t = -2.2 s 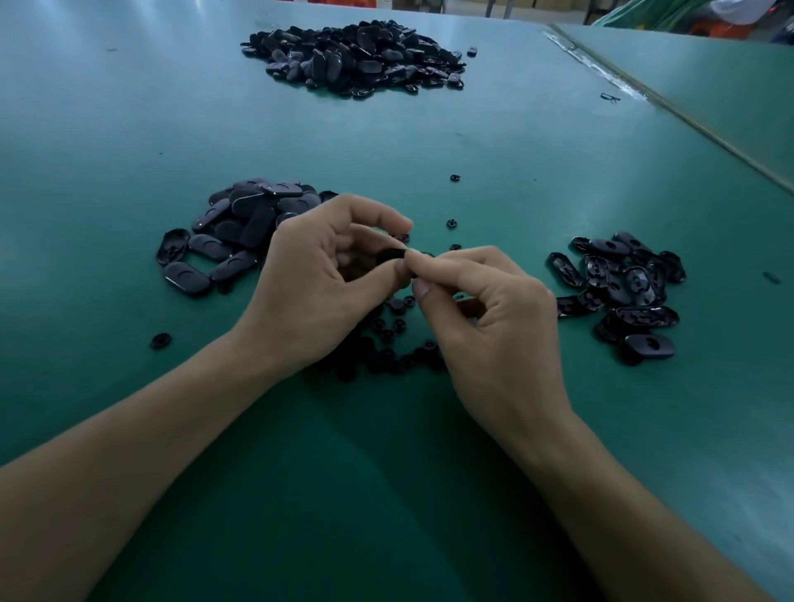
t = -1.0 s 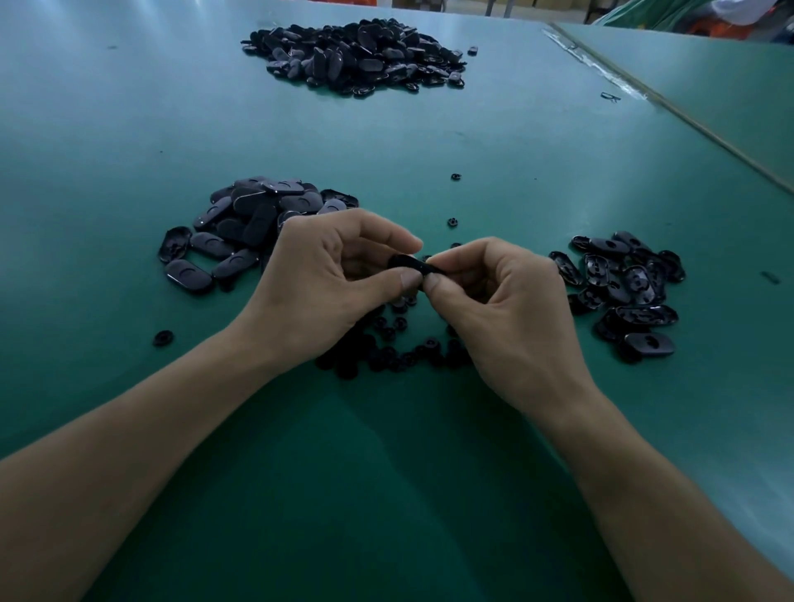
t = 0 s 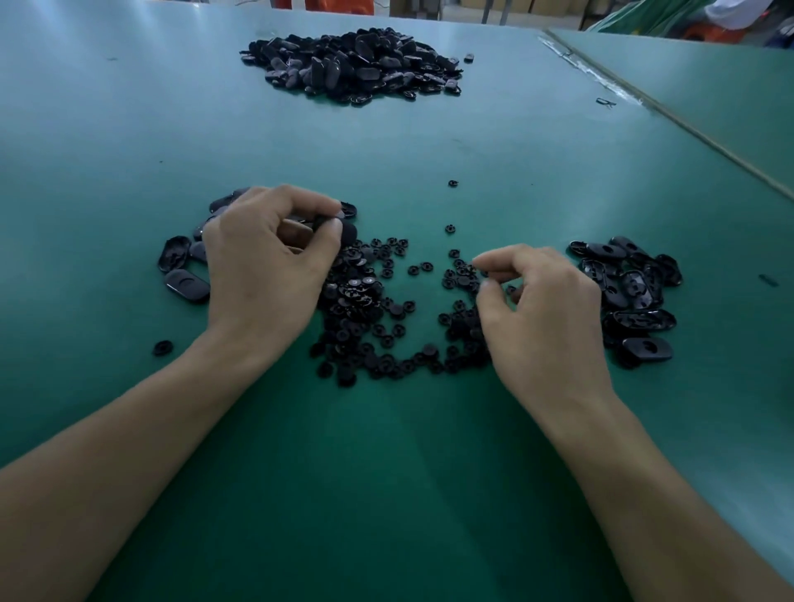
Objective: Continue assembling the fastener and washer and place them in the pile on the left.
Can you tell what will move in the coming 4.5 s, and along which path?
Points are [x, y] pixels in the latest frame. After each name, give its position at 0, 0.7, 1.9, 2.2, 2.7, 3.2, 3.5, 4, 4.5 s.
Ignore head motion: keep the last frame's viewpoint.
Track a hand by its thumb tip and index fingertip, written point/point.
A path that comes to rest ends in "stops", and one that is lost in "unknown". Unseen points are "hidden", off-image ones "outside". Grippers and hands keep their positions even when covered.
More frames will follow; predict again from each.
black oval plastic fastener: [333, 231] [289, 234] hidden hidden hidden hidden hidden hidden hidden
black oval plastic fastener: hidden hidden hidden hidden hidden [556, 304] [559, 299] [563, 296] [534, 271]
left hand: [338, 212]/[344, 197] [299, 227]/[299, 199] [328, 220]/[326, 215] [328, 223]/[329, 217] [328, 223]/[329, 219] [331, 224]/[330, 223] [330, 223]/[330, 222] [331, 223]/[330, 221] [342, 219]/[338, 221]
right hand: [489, 274]/[476, 254] [545, 289]/[539, 262] [523, 294]/[530, 279] [539, 303]/[529, 288] [540, 290]/[542, 264] [557, 297]/[535, 273] [565, 287]/[545, 265] [555, 289]/[543, 269] [538, 254]/[527, 247]

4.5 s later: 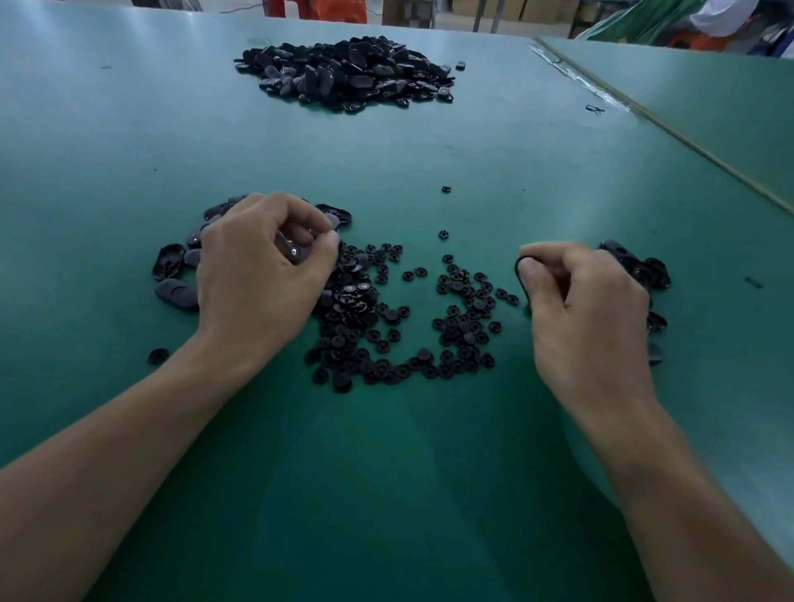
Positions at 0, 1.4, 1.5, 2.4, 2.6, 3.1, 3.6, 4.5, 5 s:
black oval plastic fastener: [526, 276] [408, 264] [398, 250] [372, 238] [374, 241] [385, 254] [396, 262] [406, 271] [409, 277]
left hand: [336, 227]/[333, 228] [398, 257]/[401, 246] [393, 245]/[391, 236] [361, 235]/[366, 216] [366, 239]/[367, 217] [379, 250]/[384, 232] [388, 260]/[393, 244] [399, 278]/[406, 254] [409, 287]/[416, 262]
right hand: [529, 259]/[519, 253] [441, 275]/[434, 254] [426, 291]/[428, 269] [443, 296]/[435, 301] [454, 272]/[447, 282] [439, 276]/[432, 256] [440, 269]/[456, 266] [424, 280]/[429, 272] [421, 288]/[423, 282]

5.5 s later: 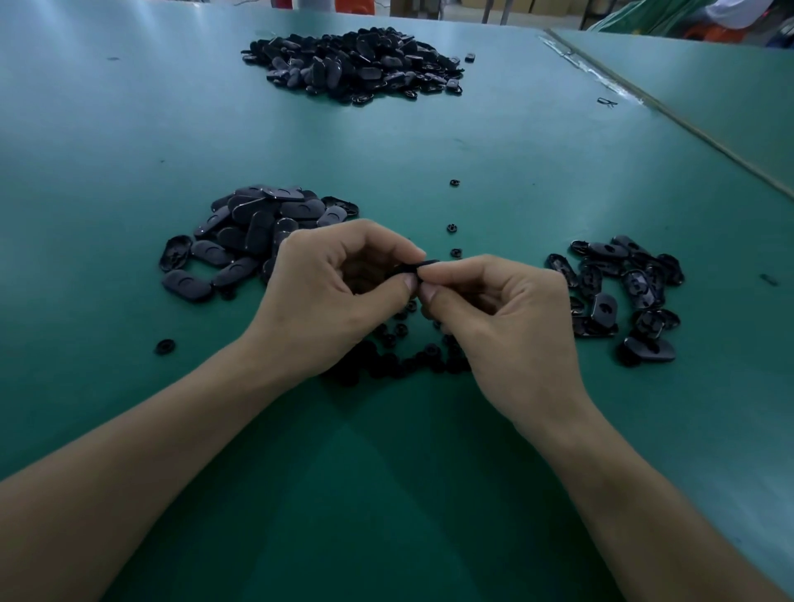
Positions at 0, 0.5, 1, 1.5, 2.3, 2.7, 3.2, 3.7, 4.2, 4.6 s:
black oval plastic fastener: [414, 268] [411, 270] [416, 271] [416, 272] [343, 225] [318, 226] [282, 225] hidden hidden hidden
black oval plastic fastener: hidden hidden hidden hidden hidden hidden hidden [468, 272] [431, 277] [424, 270]
left hand: [414, 279]/[425, 257] [415, 279]/[422, 247] [419, 284]/[419, 238] [417, 286]/[422, 249] [345, 212]/[345, 197] [317, 215]/[324, 201] [291, 225]/[311, 192] [352, 212]/[354, 202] [416, 254]/[424, 247] [423, 270]/[426, 249]
right hand: [422, 285]/[417, 271] [426, 282]/[416, 256] [430, 282]/[428, 265] [426, 282]/[425, 274] [494, 269]/[484, 248] [529, 297]/[525, 274] [554, 294]/[527, 270] [492, 264]/[469, 245] [440, 273]/[442, 250] [439, 274]/[435, 261]

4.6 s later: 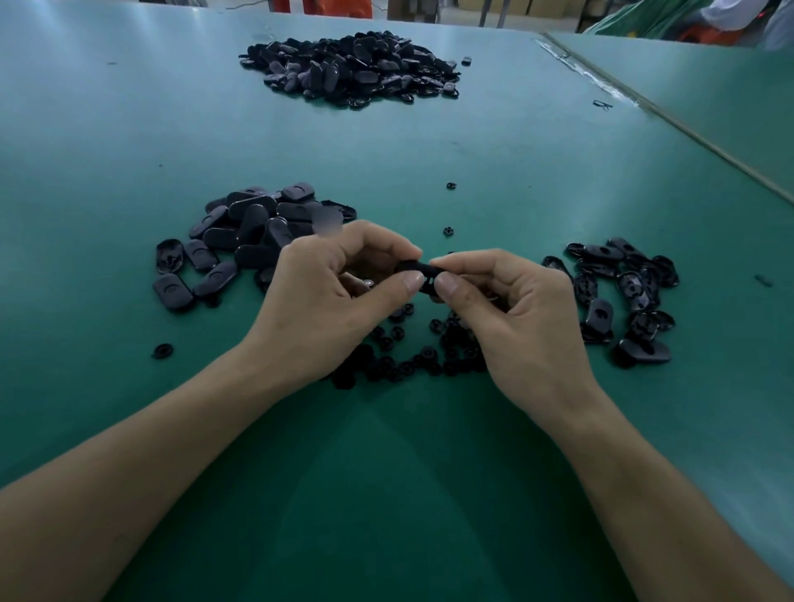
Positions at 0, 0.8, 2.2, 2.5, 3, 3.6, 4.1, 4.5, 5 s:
black oval plastic fastener: [421, 274] [387, 236] [397, 254] [404, 265] [412, 275] [417, 275] [418, 278] [418, 279] [408, 282]
small black round washer: hidden hidden [437, 273] [449, 275] [420, 283] hidden hidden hidden hidden
left hand: [419, 274]/[422, 253] [391, 237]/[392, 234] [394, 252]/[403, 222] [400, 263]/[406, 247] [409, 279]/[417, 260] [408, 279]/[416, 256] [412, 285]/[422, 260] [416, 285]/[424, 265] [416, 288]/[419, 269]
right hand: [435, 278]/[431, 266] [450, 288]/[444, 284] [440, 274]/[430, 276] [442, 280]/[437, 260] [426, 285]/[418, 275] [427, 282]/[427, 270] [427, 286]/[422, 278] [427, 284]/[423, 276] [423, 292]/[419, 285]

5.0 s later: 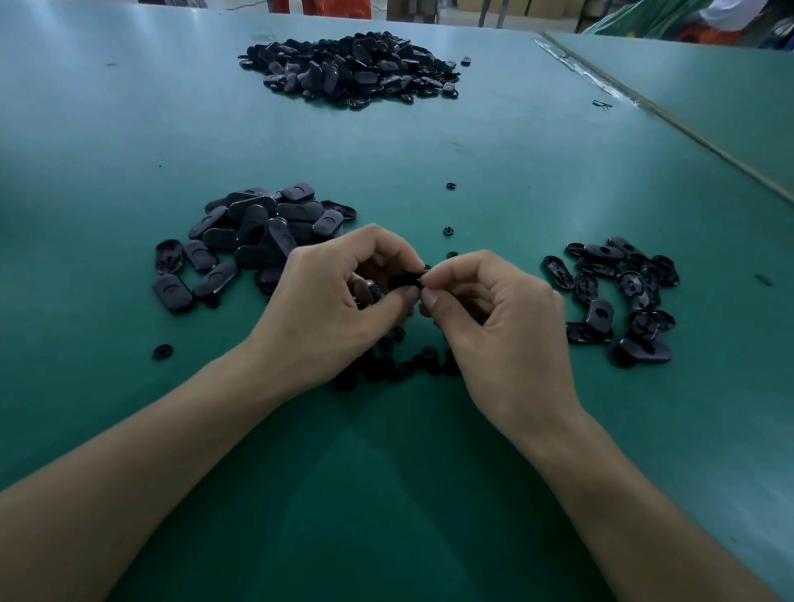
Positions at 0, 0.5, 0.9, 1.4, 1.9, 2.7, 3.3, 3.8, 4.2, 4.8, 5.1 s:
black oval plastic fastener: [408, 282] [401, 272] [412, 273] [416, 274] [416, 276] [406, 274] [289, 229] [279, 227] hidden hidden hidden
black oval plastic fastener: [558, 272] [558, 272] [558, 272] [558, 272] [558, 272] [558, 272] [528, 285] [524, 273] [429, 289] [425, 271] [419, 272]
left hand: [417, 288]/[419, 269] [409, 276]/[407, 260] [418, 280]/[421, 255] [416, 283]/[424, 250] [415, 286]/[419, 253] [400, 269]/[403, 251] [303, 218]/[311, 205] [296, 214]/[305, 190] [414, 270]/[411, 246] [408, 259]/[406, 253] [406, 268]/[414, 244]
right hand: [423, 292]/[420, 285] [423, 292]/[405, 277] [427, 286]/[417, 265] [424, 289]/[418, 271] [422, 287]/[418, 277] [443, 273]/[429, 254] [529, 285]/[505, 272] [545, 264]/[518, 250] [438, 281]/[425, 266] [433, 277]/[432, 258] [437, 277]/[429, 260]

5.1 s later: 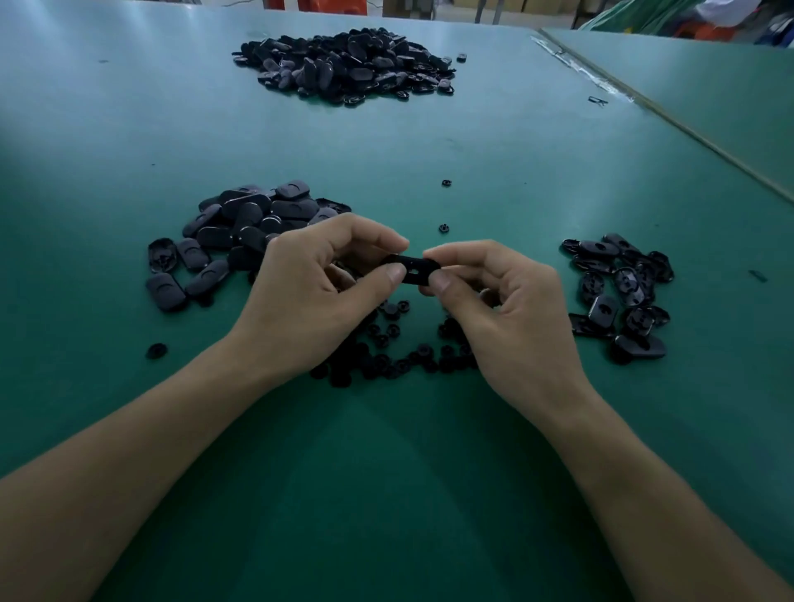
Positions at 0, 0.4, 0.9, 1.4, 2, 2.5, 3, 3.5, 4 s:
black oval plastic fastener: [412, 269] [384, 252] [387, 257] [395, 265] [405, 272] [406, 269] [414, 265] [412, 266] [407, 274]
small black round washer: hidden hidden hidden [430, 274] [414, 276] hidden hidden hidden hidden
left hand: [400, 265]/[408, 241] [375, 248]/[384, 234] [377, 250]/[388, 239] [385, 258]/[396, 245] [394, 271]/[408, 254] [396, 268]/[410, 252] [402, 271]/[413, 254] [403, 269]/[417, 249] [402, 281]/[420, 258]
right hand: [432, 275]/[423, 257] [406, 306]/[406, 271] [422, 285]/[419, 294] [437, 269]/[422, 249] [417, 279]/[411, 266] [414, 279]/[413, 273] [420, 276]/[418, 272] [417, 277]/[413, 272] [415, 285]/[416, 278]

